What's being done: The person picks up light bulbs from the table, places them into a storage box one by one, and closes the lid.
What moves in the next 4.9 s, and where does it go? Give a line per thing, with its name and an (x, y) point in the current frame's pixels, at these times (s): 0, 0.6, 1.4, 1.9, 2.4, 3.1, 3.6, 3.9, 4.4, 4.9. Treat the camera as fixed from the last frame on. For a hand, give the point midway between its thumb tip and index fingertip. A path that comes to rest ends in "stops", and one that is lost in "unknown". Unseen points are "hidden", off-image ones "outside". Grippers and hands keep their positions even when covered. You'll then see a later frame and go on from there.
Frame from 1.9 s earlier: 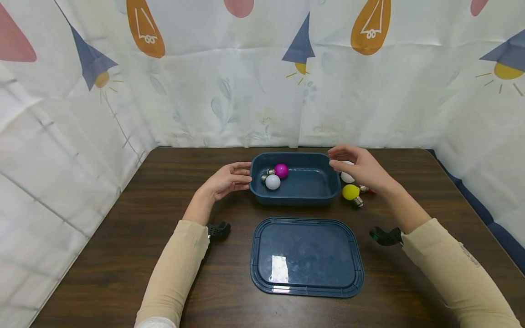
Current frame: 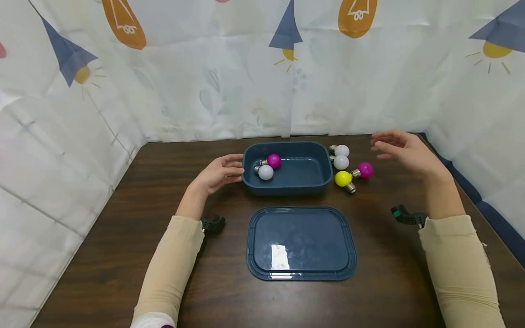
right hand: (371, 141) (370, 150) (359, 164) (356, 168) (355, 169) (356, 171) (359, 170) (360, 169) (361, 163) (363, 160)

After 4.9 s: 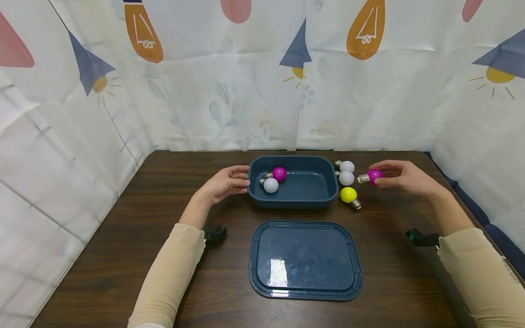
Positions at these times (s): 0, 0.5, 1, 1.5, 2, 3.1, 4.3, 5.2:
magenta light bulb: (372, 177) (371, 172) (366, 167) (361, 166) (357, 165) (343, 164) (320, 171) (308, 176)
right hand: (368, 175) (367, 170) (362, 166) (357, 163) (352, 162) (337, 162) (313, 171) (301, 176)

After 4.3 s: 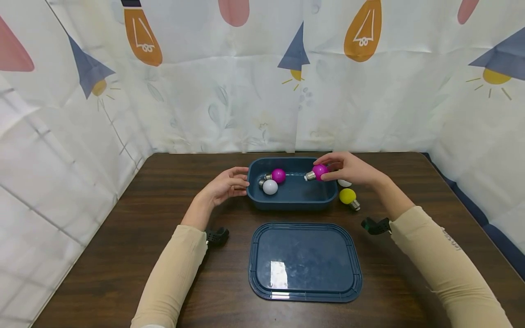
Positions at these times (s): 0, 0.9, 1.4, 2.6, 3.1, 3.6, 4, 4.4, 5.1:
magenta light bulb: (318, 172) (307, 177) (302, 179) (292, 187) (286, 188) (283, 190) (280, 191) (278, 192) (275, 193)
right hand: (311, 173) (300, 177) (295, 179) (283, 185) (278, 188) (274, 190) (271, 192) stops

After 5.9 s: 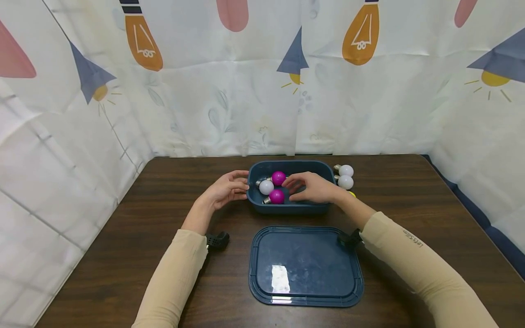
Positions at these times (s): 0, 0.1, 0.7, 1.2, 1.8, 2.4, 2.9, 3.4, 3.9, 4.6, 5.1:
right hand: (279, 194) (281, 193) (289, 190) (296, 187) (305, 186) (316, 184) (329, 182) (337, 183) (344, 185) (345, 192) (342, 197)

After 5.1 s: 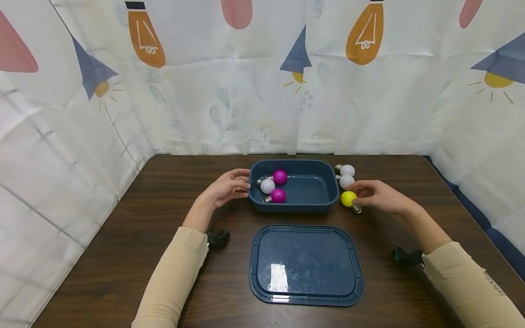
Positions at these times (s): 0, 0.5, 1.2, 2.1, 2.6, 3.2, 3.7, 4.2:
yellow light bulb: (349, 200) (352, 202) (353, 198) (350, 188) (346, 182) (338, 178) (329, 177) (324, 176)
right hand: (344, 197) (345, 199) (346, 194) (344, 184) (340, 178) (332, 173) (324, 173) (316, 172)

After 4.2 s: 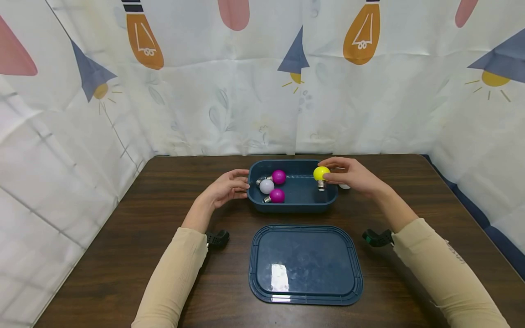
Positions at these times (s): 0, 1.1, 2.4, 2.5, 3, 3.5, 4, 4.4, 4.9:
yellow light bulb: (322, 176) (308, 176) (292, 183) (291, 185) stops
right hand: (315, 172) (301, 172) (283, 180) (282, 181) (281, 185) (280, 185) (281, 184) (283, 183) (291, 178)

